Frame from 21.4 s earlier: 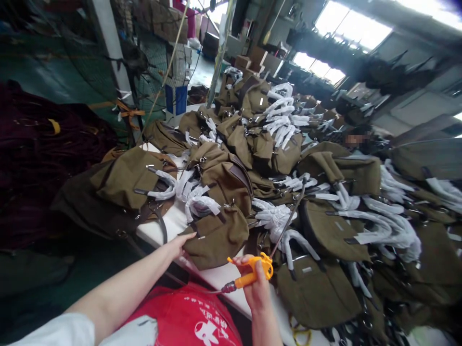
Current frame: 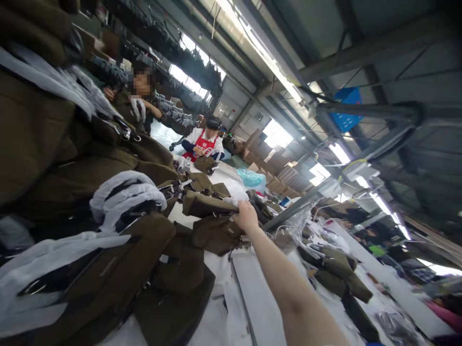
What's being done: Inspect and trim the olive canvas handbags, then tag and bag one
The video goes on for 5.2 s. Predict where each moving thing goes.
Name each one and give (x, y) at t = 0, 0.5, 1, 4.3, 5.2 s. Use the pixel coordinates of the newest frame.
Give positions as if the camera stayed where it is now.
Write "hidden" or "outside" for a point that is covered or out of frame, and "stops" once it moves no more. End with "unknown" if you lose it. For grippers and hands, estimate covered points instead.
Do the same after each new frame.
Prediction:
bunch of olive handbags: (213, 221) outside hidden hidden hidden

